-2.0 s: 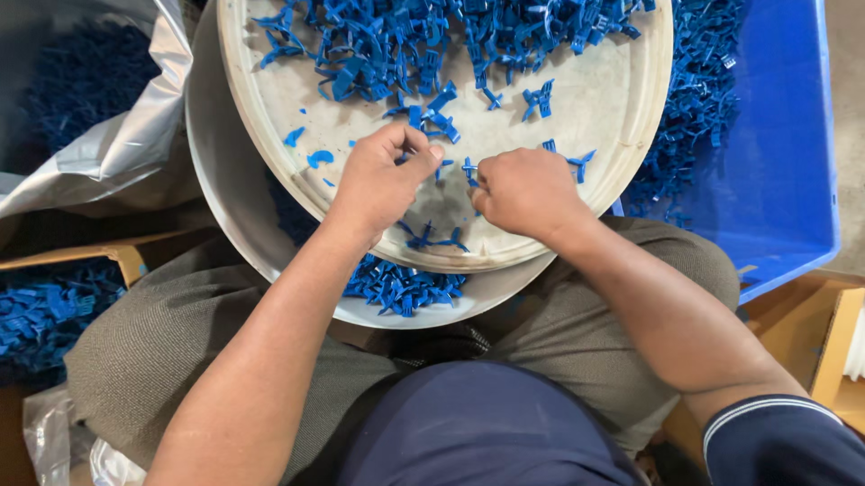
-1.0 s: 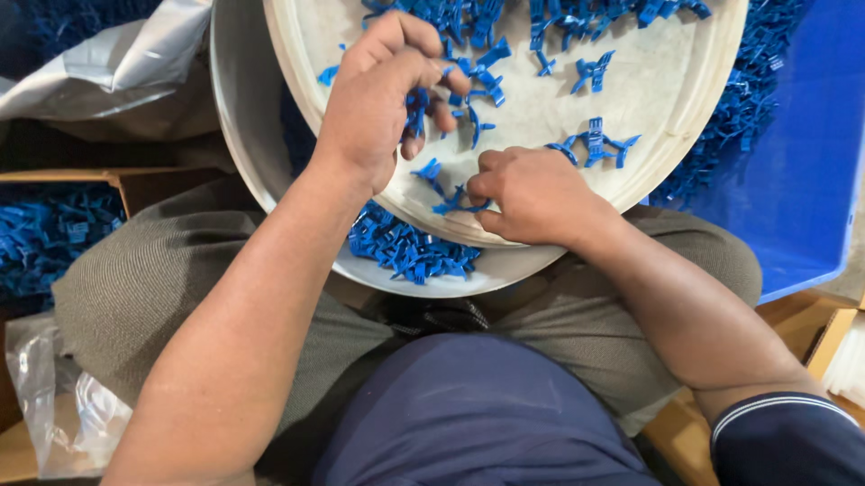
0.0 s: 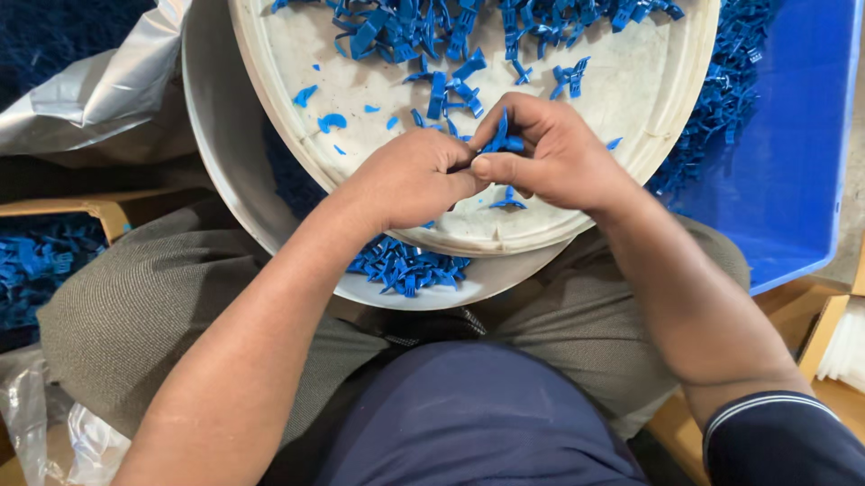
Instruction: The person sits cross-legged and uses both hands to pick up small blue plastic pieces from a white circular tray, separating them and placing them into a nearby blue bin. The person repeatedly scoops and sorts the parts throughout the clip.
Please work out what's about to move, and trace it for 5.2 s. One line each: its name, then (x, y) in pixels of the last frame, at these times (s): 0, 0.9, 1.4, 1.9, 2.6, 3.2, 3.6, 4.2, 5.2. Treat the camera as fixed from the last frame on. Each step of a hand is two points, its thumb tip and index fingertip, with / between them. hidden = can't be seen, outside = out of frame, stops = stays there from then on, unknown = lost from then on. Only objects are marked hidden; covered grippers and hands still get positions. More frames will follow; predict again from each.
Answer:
handful of blue plastic pieces: (415, 137) (378, 124) (439, 172) (419, 163) (388, 148) (383, 129) (407, 190) (396, 165) (385, 155)
left hand: (483, 183)/(465, 190) (395, 73)/(389, 82) (471, 141)/(464, 161) (436, 186)/(432, 177) (411, 102)/(401, 107) (414, 105)/(406, 113) (432, 153)/(432, 181) (413, 129)/(425, 129) (383, 93)/(404, 131)
right hand: (478, 168)/(477, 145) (453, 217)/(450, 198) (491, 209)/(484, 206) (493, 244)/(474, 243) (473, 134)/(478, 125) (456, 171)/(476, 152) (447, 177)/(450, 149) (509, 87)/(522, 82) (437, 138)/(431, 105)

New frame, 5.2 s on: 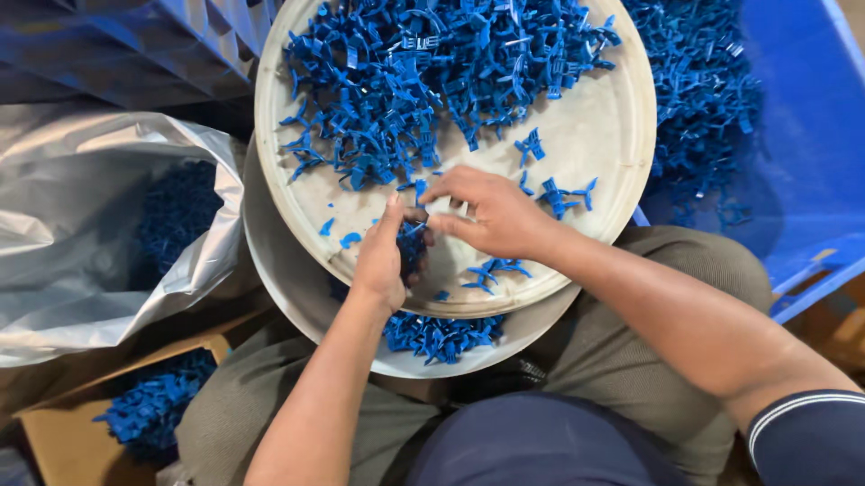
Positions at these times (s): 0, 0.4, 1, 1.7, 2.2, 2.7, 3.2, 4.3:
handful of blue plastic pieces: (409, 246) (399, 244) (384, 225) (382, 224) (380, 218) (398, 218) (428, 242) (456, 238)
small pile of blue plastic clips: (492, 274) (492, 274) (497, 247) (510, 274) (496, 257) stops
blue plastic clip: (530, 146) (530, 146) (500, 215) hidden hidden hidden hidden hidden
left hand: (395, 202)/(420, 222) (404, 209)/(402, 216) (399, 191)/(400, 200) (384, 186)/(384, 196) (408, 197)/(408, 201) (427, 208)/(428, 212) (418, 187)/(441, 209) (477, 231)/(462, 238)
right hand: (437, 226)/(429, 202) (437, 238)/(426, 197) (524, 207)/(491, 196) (472, 284)/(467, 275) (496, 210)/(477, 190) (511, 189)/(507, 179) (459, 228)/(441, 203) (470, 197)/(468, 190)

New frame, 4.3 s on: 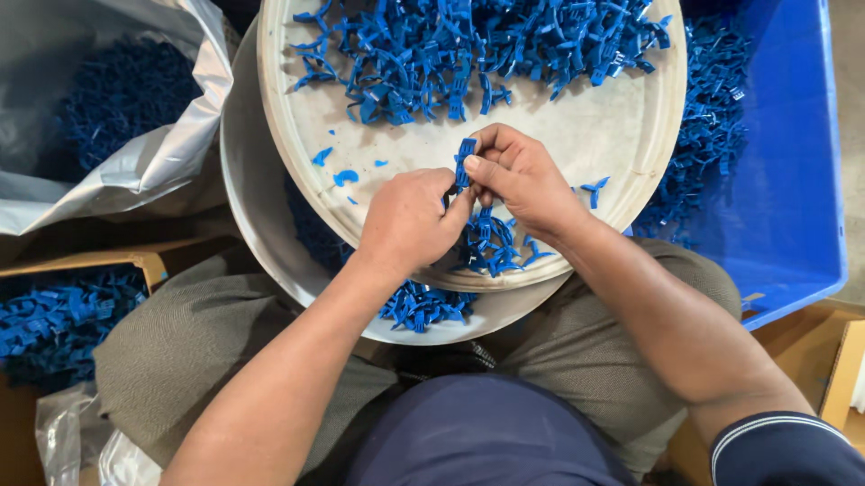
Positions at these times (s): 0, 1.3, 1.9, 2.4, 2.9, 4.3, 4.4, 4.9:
handful of blue plastic pieces: hidden hidden (436, 151) (387, 105) (403, 136) (415, 160) (416, 164) (423, 179)
left hand: (473, 200)/(452, 205) (75, 17)/(35, 2) (459, 158)/(453, 172) (412, 112)/(403, 82) (441, 135)/(431, 117) (425, 122)/(422, 110) (425, 122)/(422, 118) (445, 134)/(434, 136)
right hand: (472, 163)/(470, 156) (487, 171)/(472, 148) (463, 176)/(469, 135) (535, 120)/(528, 123) (468, 164)/(462, 151) (499, 154)/(494, 146) (516, 148)/(519, 146) (487, 183)/(473, 155)

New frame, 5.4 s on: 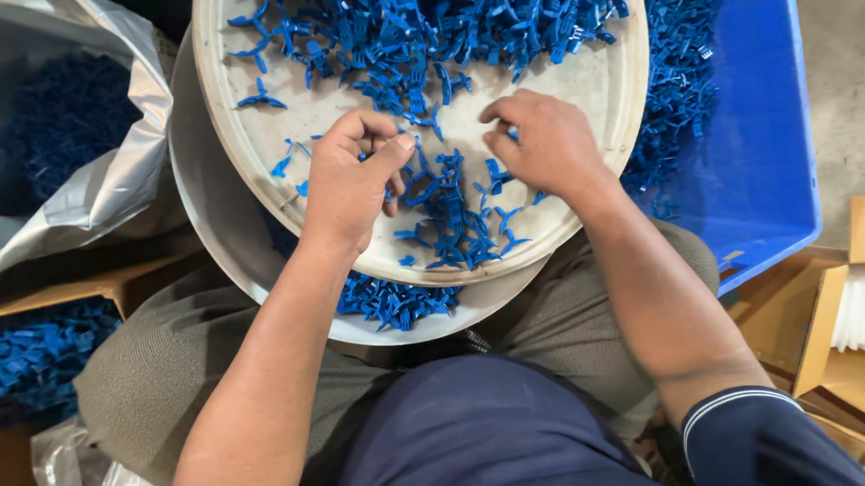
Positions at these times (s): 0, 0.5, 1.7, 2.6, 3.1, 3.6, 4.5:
handful of blue plastic pieces: (378, 169) (387, 169) (403, 162) (391, 153) (392, 158) (388, 159) (384, 154)
left hand: (410, 141)/(399, 138) (416, 143)/(403, 137) (441, 154)/(428, 153) (425, 144)/(420, 140) (433, 148)/(427, 151) (428, 150)/(421, 153) (416, 143)/(408, 165)
right hand: (487, 145)/(486, 127) (466, 193)/(464, 175) (483, 182)/(481, 168) (477, 174)/(473, 154) (467, 160)/(454, 132) (482, 141)/(484, 130) (480, 161)/(498, 153)

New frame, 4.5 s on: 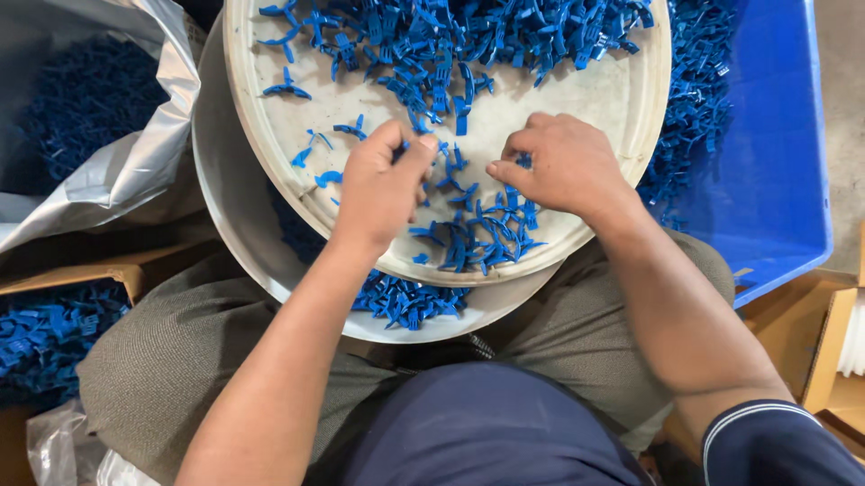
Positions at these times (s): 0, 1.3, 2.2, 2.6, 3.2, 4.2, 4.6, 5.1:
handful of blue plastic pieces: (401, 153) (403, 160) (389, 168) (382, 172) (389, 176) (439, 207) (409, 188) (358, 155)
left hand: (434, 144)/(425, 165) (445, 149)/(425, 157) (465, 200)/(443, 205) (387, 125)/(397, 119) (432, 154)/(435, 155) (463, 240)/(453, 229) (461, 225)/(452, 221) (380, 117)/(376, 125)
right hand: (493, 167)/(510, 160) (464, 161)/(480, 159) (460, 161)/(455, 164) (469, 190)/(470, 167) (446, 174)/(443, 165) (438, 227)/(431, 202) (430, 202)/(448, 189) (450, 156)/(454, 147)

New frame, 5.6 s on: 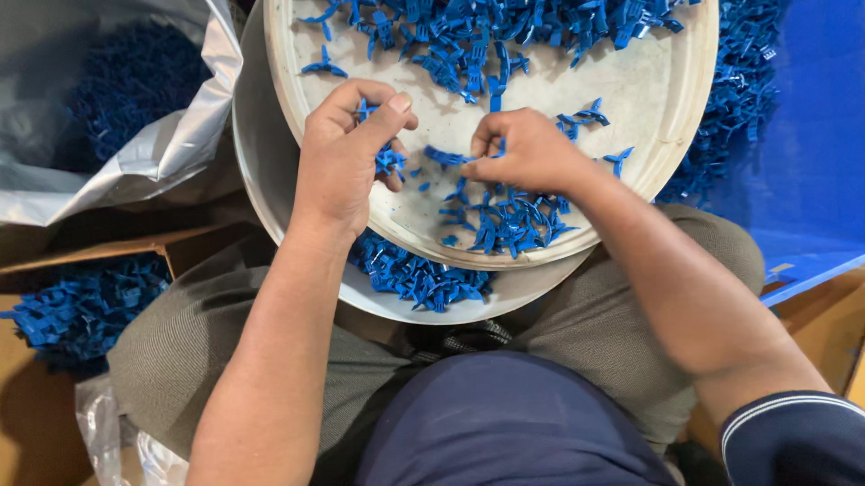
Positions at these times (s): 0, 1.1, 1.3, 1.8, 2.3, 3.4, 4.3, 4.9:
handful of blue plastic pieces: (383, 149) (419, 163) (356, 143) (170, 98) (59, 101) hidden hidden hidden
small pile of blue plastic clips: (512, 220) (512, 220) (512, 220) (512, 220) (512, 220) (555, 215) (455, 309) (476, 265)
left hand: (402, 103)/(399, 106) (409, 95)/(441, 126) (352, 78)/(355, 79) (186, 65)/(177, 66) (93, 60)/(71, 60) (458, 224)/(464, 146) (432, 264)/(440, 222) (462, 236)/(445, 187)
right hand: (467, 173)/(481, 162) (468, 129)/(462, 119) (461, 122)/(458, 110) (445, 178)/(443, 167) (460, 168)/(445, 156) (486, 226)/(488, 134) (469, 275)/(446, 254) (524, 153)/(534, 98)

